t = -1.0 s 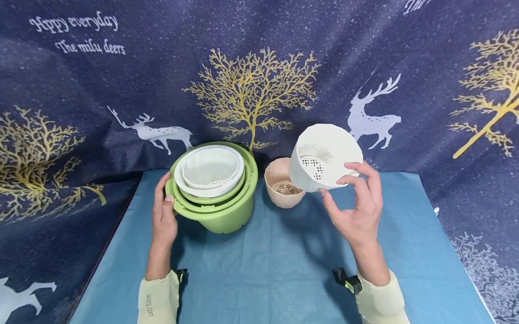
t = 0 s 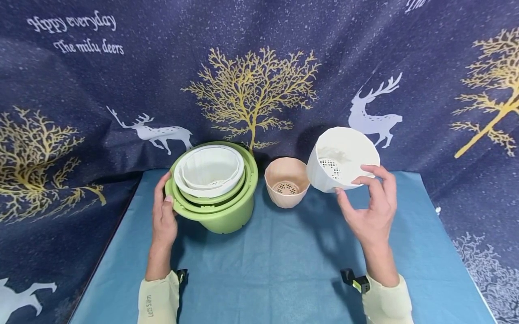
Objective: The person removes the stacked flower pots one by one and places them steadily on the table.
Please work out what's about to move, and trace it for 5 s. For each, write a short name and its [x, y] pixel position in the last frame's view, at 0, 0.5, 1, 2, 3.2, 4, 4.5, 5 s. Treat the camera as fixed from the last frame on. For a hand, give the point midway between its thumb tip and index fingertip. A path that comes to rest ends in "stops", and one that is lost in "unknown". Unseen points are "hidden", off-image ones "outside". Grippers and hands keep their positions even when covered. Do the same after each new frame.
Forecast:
small white faceted flower pot: [342, 160] [347, 161] [349, 163] [344, 167] [337, 174] stops
right hand: [347, 187] [352, 186] [352, 185] [345, 188] [339, 192] stops

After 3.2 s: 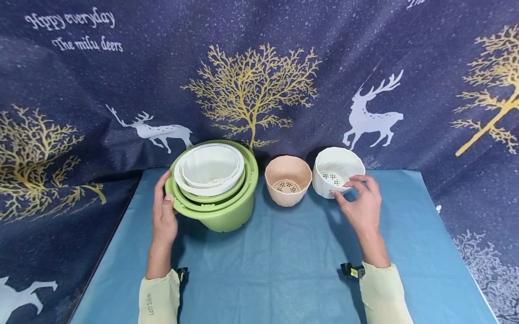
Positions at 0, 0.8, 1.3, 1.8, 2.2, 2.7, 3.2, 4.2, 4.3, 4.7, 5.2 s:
right hand: [340, 191] [339, 193] [338, 192] [337, 190] [339, 189] [343, 187] [340, 183] [325, 184] [323, 184] [310, 186] [294, 189]

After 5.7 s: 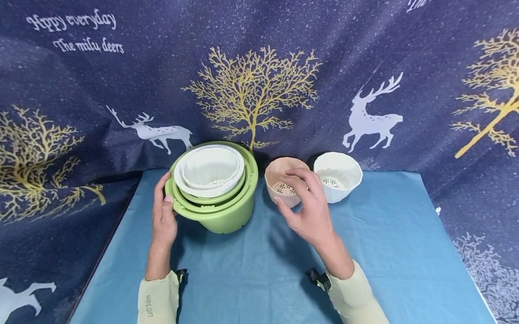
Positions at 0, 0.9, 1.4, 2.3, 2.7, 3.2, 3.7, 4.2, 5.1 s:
right hand: [277, 188] [247, 185] [236, 185] [220, 187] [215, 189] [215, 191] stops

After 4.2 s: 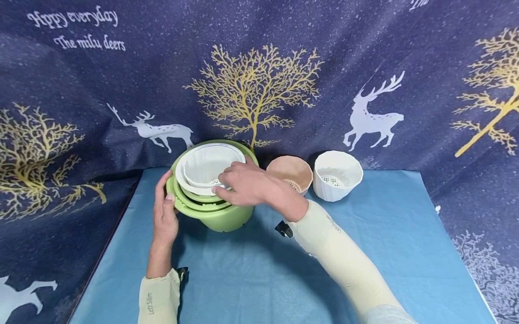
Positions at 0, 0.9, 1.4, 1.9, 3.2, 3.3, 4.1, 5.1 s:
larger white faceted flower pot: [212, 167] [213, 166] [213, 166] [213, 165] [211, 158] [211, 158] [213, 147] [221, 140]
right hand: [218, 191] [220, 191] [221, 192] [222, 191] [224, 178] [225, 177] [227, 171] [237, 166]

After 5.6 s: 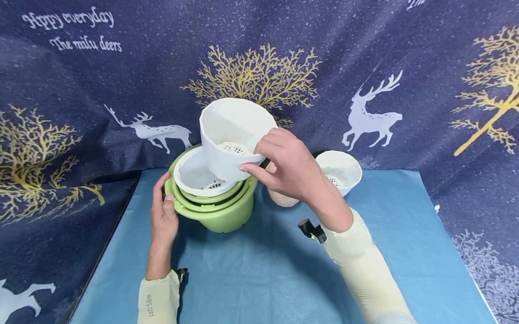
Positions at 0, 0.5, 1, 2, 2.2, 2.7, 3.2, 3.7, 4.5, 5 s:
larger white faceted flower pot: [238, 140] [249, 141] [269, 141] [301, 144] [308, 145] [324, 146] [344, 144] [360, 142] [384, 145] [397, 146]
right hand: [252, 165] [262, 167] [273, 166] [301, 165] [309, 167] [328, 171] [348, 167] [361, 165] [382, 167] [394, 168]

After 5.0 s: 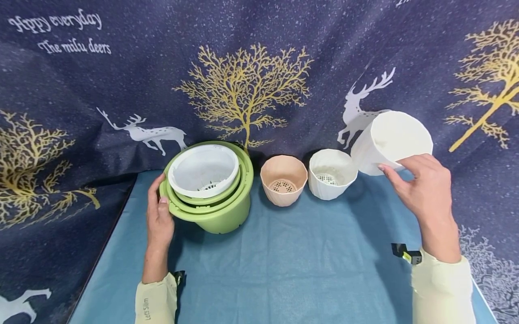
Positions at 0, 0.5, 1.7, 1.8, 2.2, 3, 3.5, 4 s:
larger white faceted flower pot: [391, 144] [393, 152] [383, 170] stops
right hand: [388, 166] [390, 173] [378, 184] [378, 185] [377, 186] [377, 185] [378, 184] [375, 179]

